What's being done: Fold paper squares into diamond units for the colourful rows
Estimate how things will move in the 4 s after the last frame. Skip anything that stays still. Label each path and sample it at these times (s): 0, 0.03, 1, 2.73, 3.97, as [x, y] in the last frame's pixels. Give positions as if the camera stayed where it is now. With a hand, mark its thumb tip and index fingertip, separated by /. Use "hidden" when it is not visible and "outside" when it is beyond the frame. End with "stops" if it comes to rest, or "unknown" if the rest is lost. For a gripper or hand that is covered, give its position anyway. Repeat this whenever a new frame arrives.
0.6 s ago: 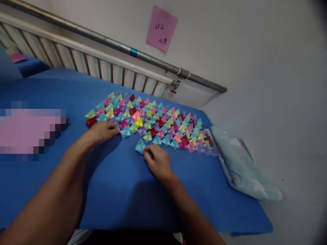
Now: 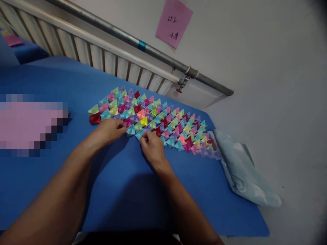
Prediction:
light pink paper square: [28, 125] [28, 125] [28, 125] [81, 143] [153, 206]
left hand: [125, 128]/[122, 134] [125, 128]/[122, 134] [125, 129]/[122, 134] [84, 167]/[86, 165] [97, 194]/[106, 176]
right hand: [145, 138]/[142, 140] [144, 137]/[142, 140] [141, 148]/[138, 143] [149, 174]/[144, 169] [174, 196]/[167, 195]

